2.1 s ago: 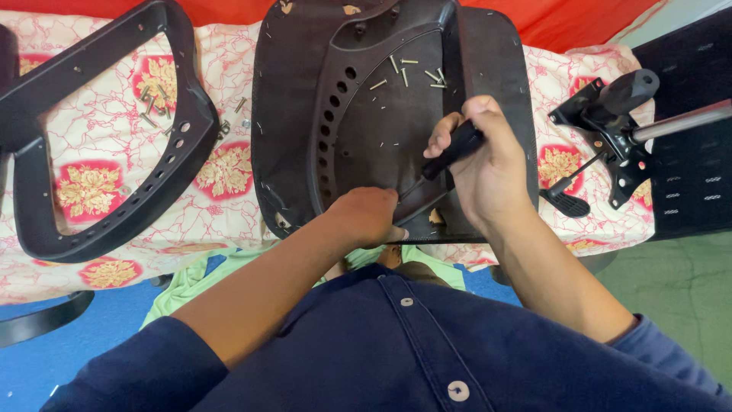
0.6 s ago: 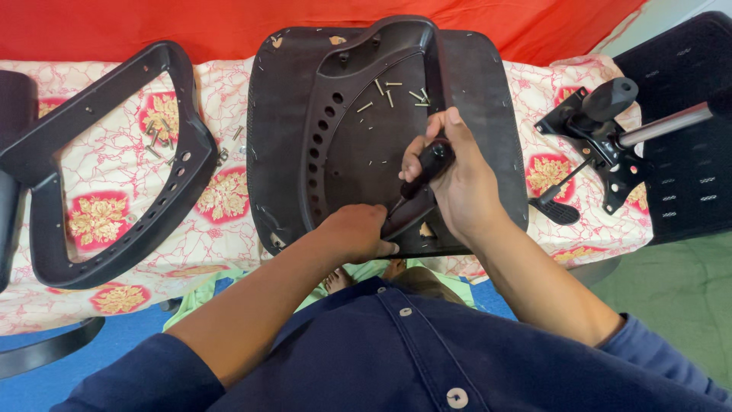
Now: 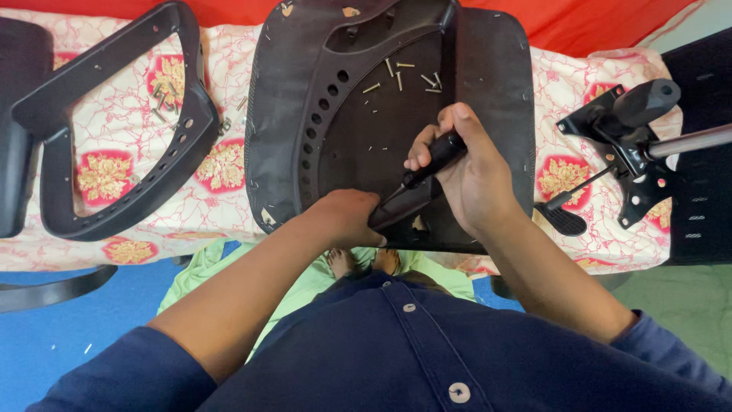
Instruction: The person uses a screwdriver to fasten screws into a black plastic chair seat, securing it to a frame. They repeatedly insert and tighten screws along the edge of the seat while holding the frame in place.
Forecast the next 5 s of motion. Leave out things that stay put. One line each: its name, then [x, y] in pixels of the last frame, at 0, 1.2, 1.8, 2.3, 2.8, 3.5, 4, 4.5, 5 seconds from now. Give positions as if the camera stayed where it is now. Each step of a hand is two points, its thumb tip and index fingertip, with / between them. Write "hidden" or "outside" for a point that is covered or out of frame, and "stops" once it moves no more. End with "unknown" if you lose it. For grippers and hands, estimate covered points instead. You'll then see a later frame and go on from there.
black-handled screwdriver: [428, 164] [485, 142] [484, 156] [465, 157] [459, 157] [444, 157] [423, 170] [446, 151] [462, 158]
black plastic armrest frame with holes: [320, 111] [309, 114] [311, 117] [309, 116] [306, 116] [306, 115] [306, 111] [310, 113] [322, 97]
left hand: [380, 247]/[371, 216] [376, 250]/[359, 220] [364, 211]/[368, 212] [376, 210]/[368, 203] [376, 188]/[375, 170] [414, 228]/[394, 191] [413, 225]/[394, 193] [410, 230]/[396, 192] [399, 237]/[399, 193]
right hand: [461, 111]/[446, 129] [582, 66]/[521, 117] [533, 94]/[521, 130] [504, 111]/[491, 125] [495, 113]/[482, 127] [470, 110]/[471, 117] [445, 126]/[417, 149] [471, 101]/[465, 107] [469, 136]/[462, 125]

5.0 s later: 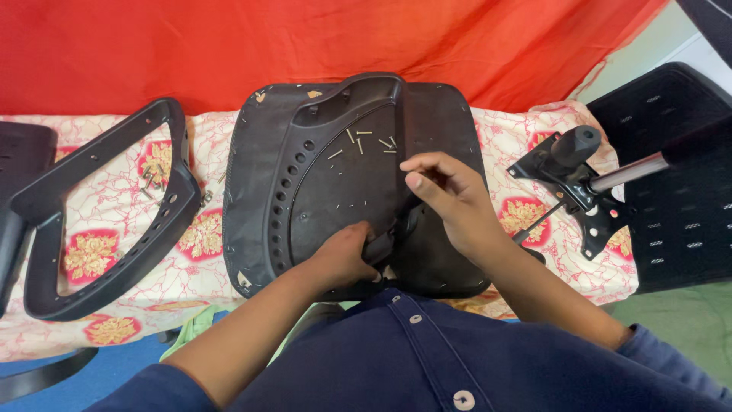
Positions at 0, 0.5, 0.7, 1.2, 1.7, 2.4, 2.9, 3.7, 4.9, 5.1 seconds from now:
black-handled screwdriver: [412, 199] [432, 189] [438, 190] [435, 173] [430, 165] [422, 181] [417, 185] [415, 187] [430, 184] [424, 187]
black plastic armrest frame with holes: [296, 164] [304, 157] [305, 157] [312, 149] [311, 143] [300, 163] [296, 163] [293, 168] stops
left hand: [375, 279]/[371, 238] [379, 274]/[375, 224] [383, 274]/[380, 222] [387, 268]/[400, 212] [385, 262]/[396, 208] [380, 270]/[392, 218] stops
right hand: [413, 181]/[408, 174] [457, 160]/[445, 164] [464, 164]/[445, 172] [460, 149]/[450, 150] [457, 136]/[433, 145] [434, 153]/[434, 155] [440, 146]/[414, 171] [438, 146]/[416, 170] [459, 141]/[447, 155] [450, 150]/[443, 158]

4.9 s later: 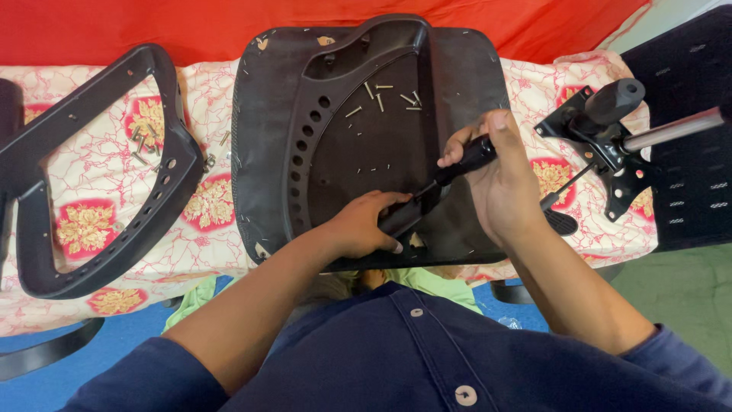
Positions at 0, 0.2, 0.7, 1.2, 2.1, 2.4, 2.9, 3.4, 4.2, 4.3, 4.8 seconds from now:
black-handled screwdriver: [460, 165] [453, 168] [451, 162] [440, 165] [453, 162] [446, 165] [446, 165] [461, 161] [450, 165] stops
right hand: [496, 117]/[480, 132] [487, 127]/[475, 135] [492, 107]/[459, 134] [468, 123]/[439, 141] [481, 104]/[455, 126] [467, 116]/[465, 125] [468, 119]/[458, 128] [505, 107]/[485, 125] [485, 105]/[457, 146] [489, 104]/[457, 140] [477, 108]/[454, 137]

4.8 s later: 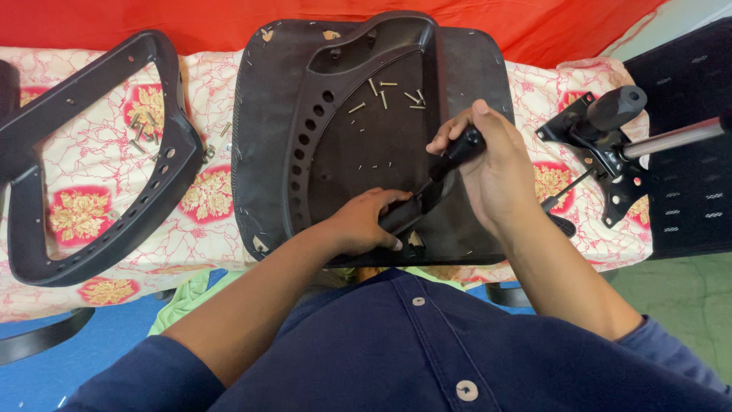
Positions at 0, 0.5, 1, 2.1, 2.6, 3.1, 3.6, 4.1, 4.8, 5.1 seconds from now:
right hand: [485, 104]/[460, 133] [488, 104]/[465, 122] [472, 114]/[459, 126] [485, 108]/[461, 137] [478, 110]/[464, 121] [496, 99]/[468, 129] [470, 110]/[462, 124] [475, 104]/[460, 120] [488, 104]/[470, 117] [489, 102]/[465, 115]

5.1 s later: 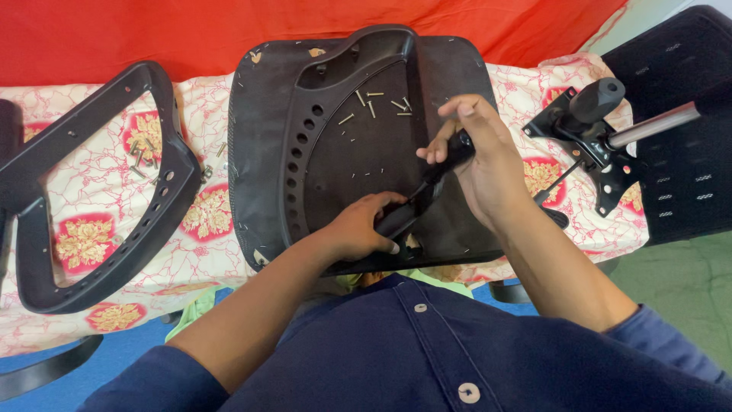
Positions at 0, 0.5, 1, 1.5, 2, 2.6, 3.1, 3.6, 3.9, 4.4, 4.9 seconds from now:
black plastic armrest frame with holes: [300, 145] [298, 142] [297, 144] [296, 145] [295, 147] [297, 147] [297, 143] [300, 130] [303, 131] [303, 131] [295, 142]
left hand: [395, 253]/[403, 199] [394, 253]/[402, 200] [394, 255]/[400, 200] [393, 255]/[404, 198] [393, 257]/[402, 200] [395, 258]/[405, 202] [389, 220]/[362, 187] [383, 211]/[366, 161] [372, 211]/[374, 173] [384, 211]/[367, 163] [409, 247]/[390, 208]
right hand: [470, 104]/[448, 119] [463, 106]/[441, 138] [474, 105]/[450, 129] [478, 108]/[460, 130] [454, 112]/[430, 118] [464, 98]/[439, 122] [483, 108]/[462, 121] [463, 117]/[458, 129] [451, 120]/[435, 134] [461, 114]/[438, 122] [470, 103]/[442, 128]

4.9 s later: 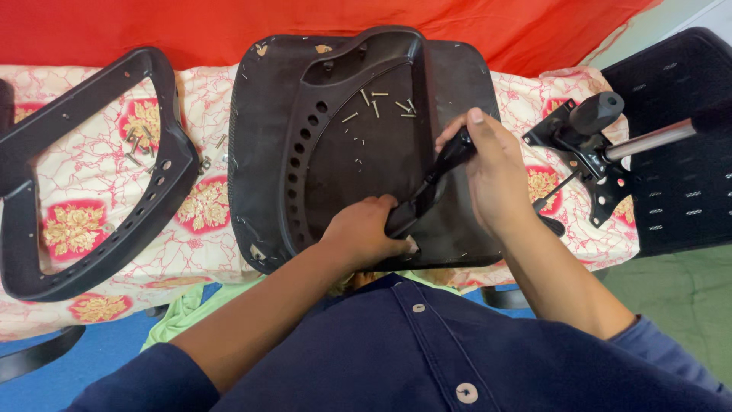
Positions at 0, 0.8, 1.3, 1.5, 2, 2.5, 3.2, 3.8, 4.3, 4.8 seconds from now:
black-handled screwdriver: [446, 160] [445, 163] [445, 162] [446, 161] [442, 160] [436, 160] [430, 167] [433, 165] [439, 168] [435, 171]
black plastic armrest frame with holes: [302, 141] [303, 141] [301, 140] [301, 136] [300, 136] [296, 136] [290, 139] [290, 140] [292, 140] [305, 124]
left hand: [410, 251]/[392, 210] [398, 253]/[402, 200] [398, 252]/[400, 202] [397, 247]/[401, 199] [396, 249]/[391, 206] [404, 235]/[388, 207] [398, 241]/[388, 206] [398, 243]/[388, 208] stops
right hand: [480, 111]/[450, 134] [482, 107]/[452, 122] [484, 107]/[449, 125] [480, 113]/[461, 123] [485, 107]/[449, 119] [476, 107]/[435, 119] [456, 120]/[449, 124] [457, 118]/[443, 119] [470, 118]/[452, 128] [462, 121]/[435, 130]

